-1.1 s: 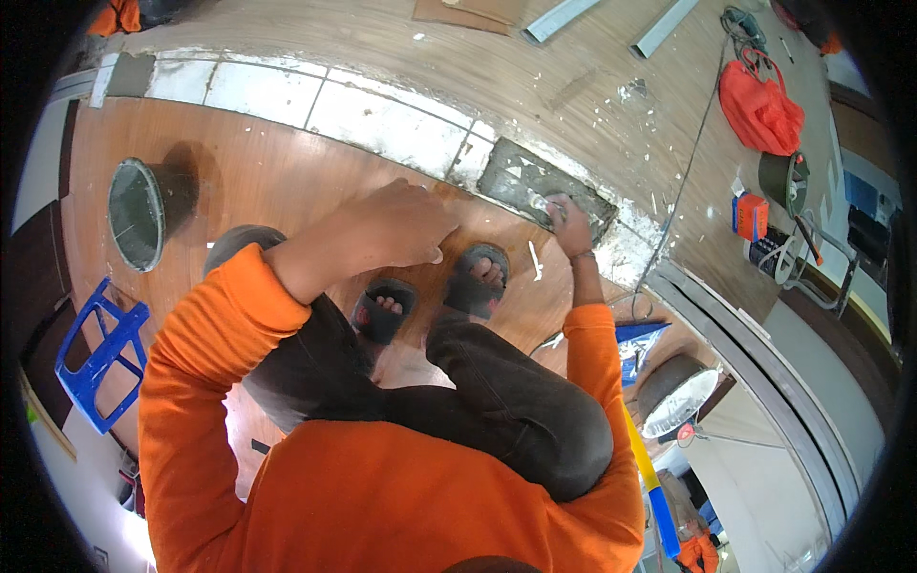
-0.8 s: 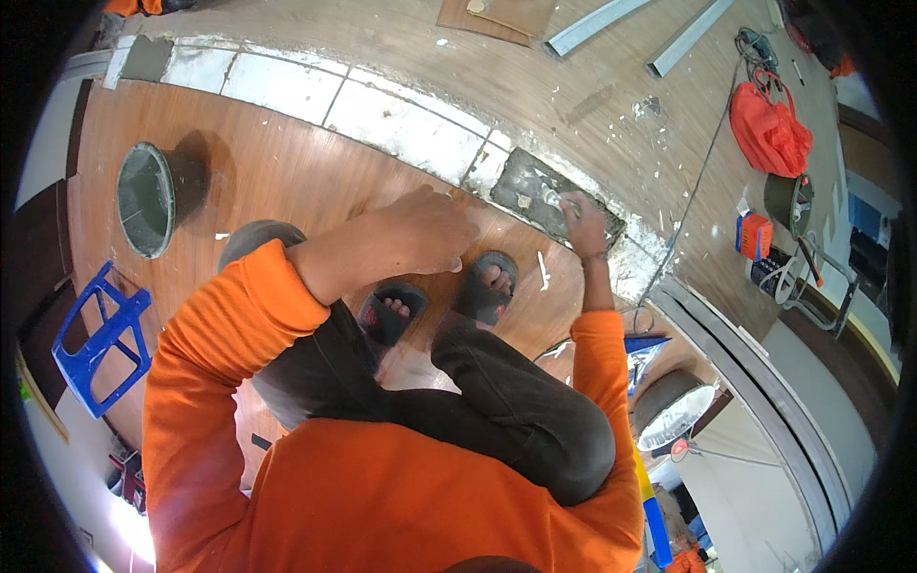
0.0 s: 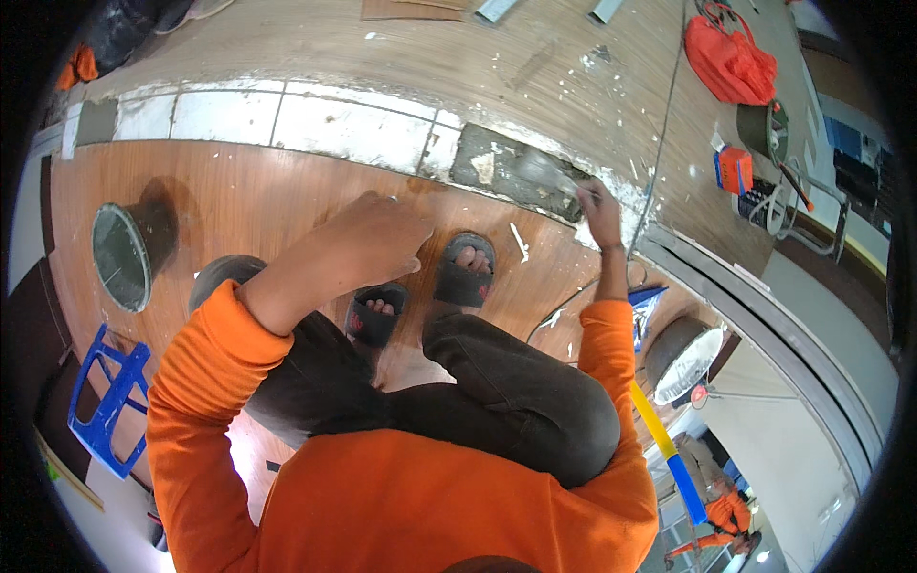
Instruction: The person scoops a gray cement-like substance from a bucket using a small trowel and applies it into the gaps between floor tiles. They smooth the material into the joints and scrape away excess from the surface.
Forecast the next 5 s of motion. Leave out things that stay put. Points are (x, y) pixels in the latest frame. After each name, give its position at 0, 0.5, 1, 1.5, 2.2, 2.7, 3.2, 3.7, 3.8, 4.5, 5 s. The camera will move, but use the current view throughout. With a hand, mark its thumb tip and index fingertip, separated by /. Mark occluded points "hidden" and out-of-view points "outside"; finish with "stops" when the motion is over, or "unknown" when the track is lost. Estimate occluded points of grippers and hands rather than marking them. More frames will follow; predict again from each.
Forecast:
small metal trowel (putty knife): (567, 186) (600, 189) (303, 111) (411, 119) (471, 169) (466, 175) (462, 127) (491, 123) (501, 120) (413, 101) (423, 103)
left hand: (415, 264)/(409, 241) (443, 248)/(442, 238) (647, 190)/(631, 161) (650, 182)/(633, 171) (645, 219)/(632, 218) (639, 221)/(635, 220) (651, 233)/(641, 230) (650, 236)/(638, 229) (674, 236)/(650, 225) (717, 186)/(643, 168) (703, 165)/(633, 160)
right hand: (581, 191)/(583, 189) (604, 195)/(605, 185) (339, 113)/(330, 102) (438, 132)/(434, 123) (483, 180)/(472, 165) (491, 187)/(474, 167) (497, 151)/(482, 133) (521, 141)/(510, 125) (522, 135)/(512, 118) (429, 107)/(421, 89) (451, 114)/(445, 101)

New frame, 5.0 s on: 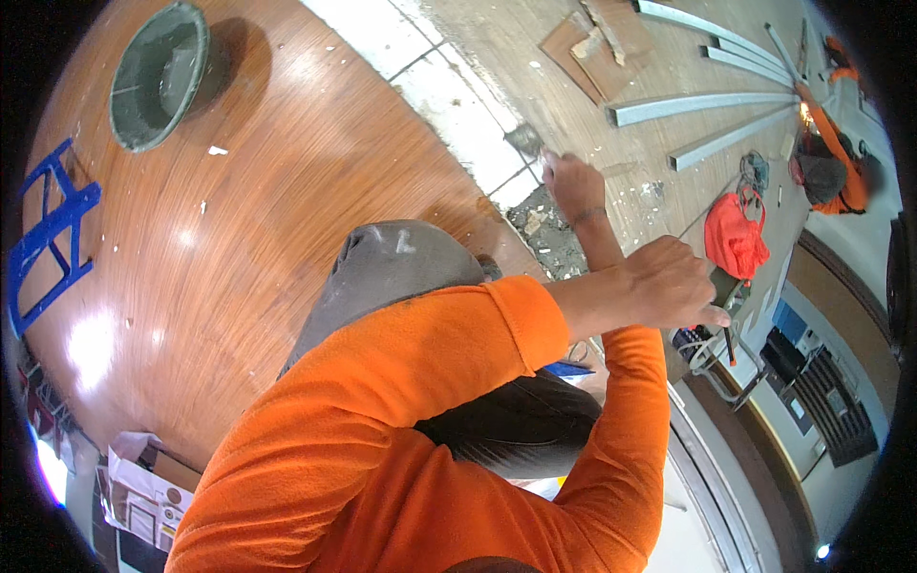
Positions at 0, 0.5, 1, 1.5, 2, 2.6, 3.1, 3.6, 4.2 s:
small metal trowel (putty knife): (529, 143) (562, 197) (561, 209) (560, 200) (583, 257) (600, 308) (609, 306) (593, 309) (596, 308)
left hand: (718, 330)/(679, 302) (683, 367)/(656, 337) (673, 373)/(648, 343) (658, 357)/(633, 334) (660, 258)/(665, 244) (589, 239)/(583, 223) (579, 278)/(576, 264) (581, 278)/(576, 262) (573, 260)/(566, 251)
right hand: (546, 168)/(545, 153) (569, 222)/(573, 210) (567, 222)/(572, 225) (552, 216)/(553, 226) (604, 249)/(610, 246) (597, 320)/(595, 322) (607, 310)/(607, 313) (593, 313)/(592, 315) (596, 317)/(596, 318)

